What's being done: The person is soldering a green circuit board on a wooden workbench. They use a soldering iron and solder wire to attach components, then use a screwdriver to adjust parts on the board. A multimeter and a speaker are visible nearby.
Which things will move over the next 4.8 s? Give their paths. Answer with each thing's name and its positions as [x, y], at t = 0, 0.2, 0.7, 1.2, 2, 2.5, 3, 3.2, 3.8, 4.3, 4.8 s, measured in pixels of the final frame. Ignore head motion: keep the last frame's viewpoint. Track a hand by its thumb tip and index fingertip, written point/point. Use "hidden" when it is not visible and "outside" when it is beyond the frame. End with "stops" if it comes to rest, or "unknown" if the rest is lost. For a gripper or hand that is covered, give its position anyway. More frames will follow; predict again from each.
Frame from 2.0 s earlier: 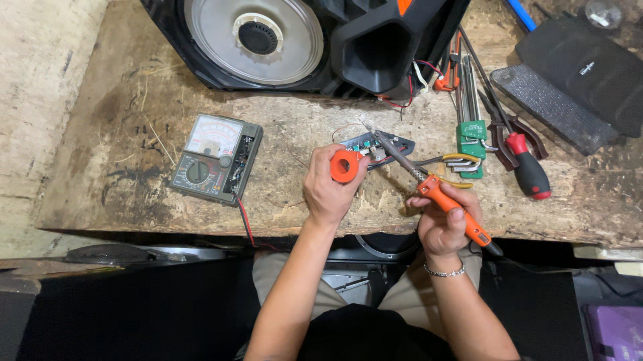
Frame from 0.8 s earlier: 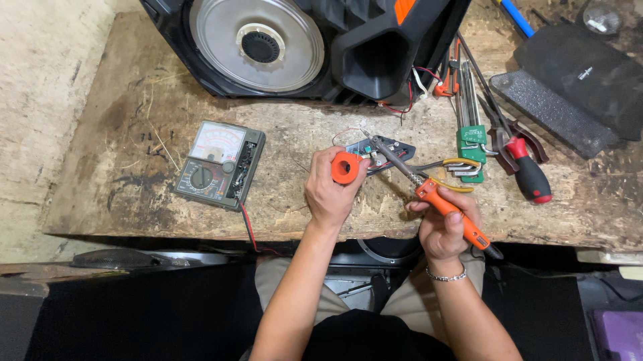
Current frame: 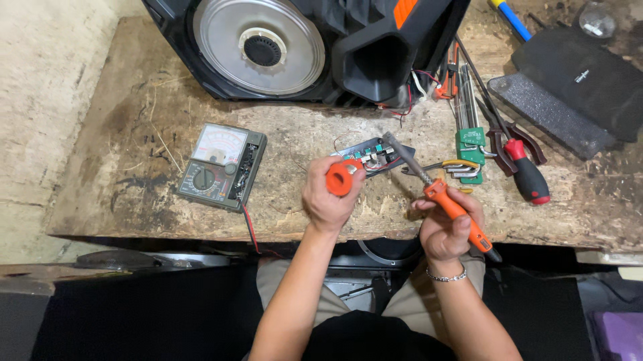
orange solder wire spool: [343, 178] [293, 153] [293, 124] [286, 133] stops
orange-handled soldering iron: [437, 192] [441, 190] [441, 190] [439, 193] [421, 194] [420, 193] [419, 193] [419, 193] [579, 198] outside outside
left hand: [364, 173]/[339, 162] [309, 141]/[284, 138] [298, 125]/[293, 101] [350, 155]/[352, 149] [342, 152]/[343, 147] stops
right hand: [466, 219]/[453, 196] [468, 217]/[455, 192] [467, 215]/[452, 191] [466, 214]/[450, 188] [453, 215]/[439, 194] [451, 214]/[439, 193] [450, 213]/[437, 191] [450, 213]/[438, 191] [620, 233]/[601, 200] outside [554, 47]/[551, 39]

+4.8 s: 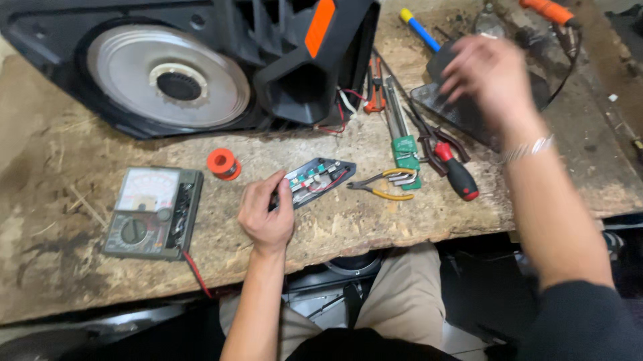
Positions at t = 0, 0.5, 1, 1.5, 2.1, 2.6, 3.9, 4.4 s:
yellow-handled cutting pliers: [382, 185] [370, 160] [322, 168] [315, 158] [311, 166] [295, 169] [294, 171] [395, 99]
left hand: [281, 180]/[282, 173] [280, 183]/[277, 178] [269, 163]/[265, 160] [257, 168]/[257, 163] [259, 165]/[257, 159] [260, 167]/[257, 161] [262, 167]/[262, 162] [262, 169]/[266, 160]
right hand: [457, 58]/[454, 51] [397, 167]/[399, 170] [302, 180]/[320, 183] [299, 176]/[319, 172] [298, 167]/[313, 165] [287, 175]/[306, 178] [287, 178]/[311, 183] [388, 103]/[388, 104]

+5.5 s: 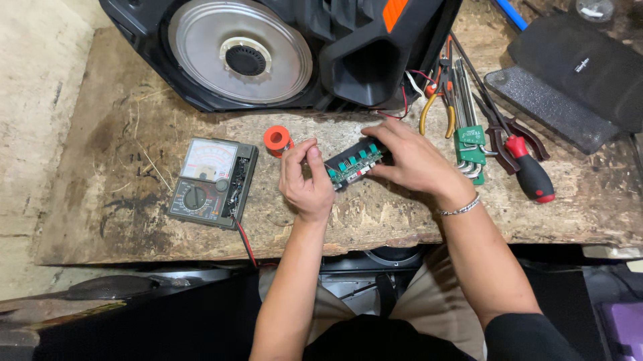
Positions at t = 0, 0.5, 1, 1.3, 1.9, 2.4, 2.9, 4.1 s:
green circuit board on black panel: [354, 164] [353, 148] [353, 153] [348, 151] [349, 161] [354, 168] [350, 164] [347, 167]
left hand: [310, 146]/[313, 143] [340, 147]/[338, 145] [333, 149]/[332, 161] [335, 159]/[340, 162] [356, 172]/[354, 174] stops
right hand: [371, 174]/[366, 133] [372, 163]/[370, 129] [360, 170]/[355, 129] [358, 167]/[356, 127] [360, 174]/[353, 138] [364, 174]/[355, 129] [360, 174]/[353, 135] [359, 174]/[352, 135]

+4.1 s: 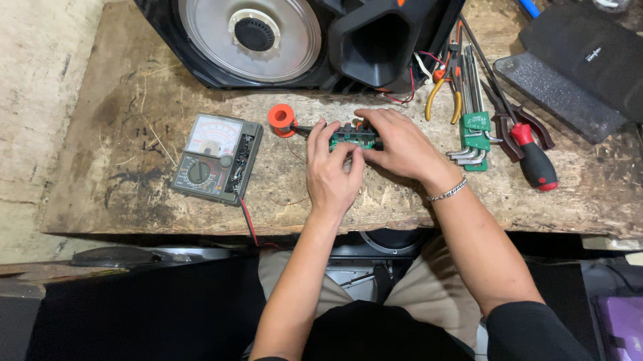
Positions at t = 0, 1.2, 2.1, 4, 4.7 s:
green circuit board on black panel: [350, 135] [339, 123] [336, 127] [337, 123] [342, 135]
left hand: [356, 148]/[354, 149] [333, 144]/[333, 143] [332, 141]/[332, 138] [340, 138]/[339, 137] [352, 160]/[348, 161]
right hand: [362, 154]/[356, 113] [367, 143]/[357, 89] [366, 147]/[351, 106] [640, 27]/[623, 16] [541, 190]/[528, 174]

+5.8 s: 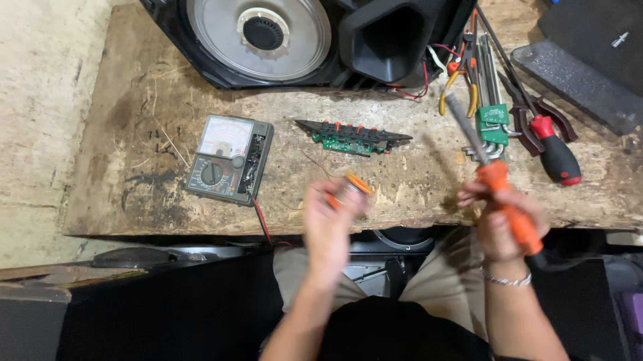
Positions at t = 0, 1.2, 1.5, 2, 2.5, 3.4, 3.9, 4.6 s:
orange solder wire spool: [349, 193] [334, 182] [341, 182] [341, 178] stops
orange-handled soldering iron: [494, 178] [458, 187] [443, 192] [430, 190] stops
left hand: [356, 194]/[338, 186] [337, 165]/[331, 165] [341, 168]/[338, 173] [346, 170]/[342, 174] stops
right hand: [497, 218]/[501, 195] [484, 205]/[472, 184] [462, 210]/[456, 187] [442, 207]/[440, 185] stops

